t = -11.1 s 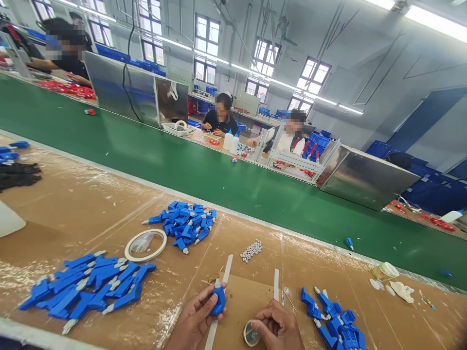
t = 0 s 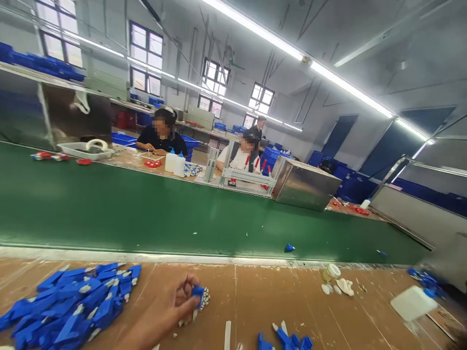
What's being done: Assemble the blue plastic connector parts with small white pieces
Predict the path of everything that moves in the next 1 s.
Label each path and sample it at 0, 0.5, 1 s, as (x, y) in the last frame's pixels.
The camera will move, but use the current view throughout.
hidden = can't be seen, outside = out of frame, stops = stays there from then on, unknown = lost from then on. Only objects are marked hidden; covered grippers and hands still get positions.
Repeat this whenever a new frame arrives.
blue plastic connector with white tip: (197, 295) (194, 328) outside

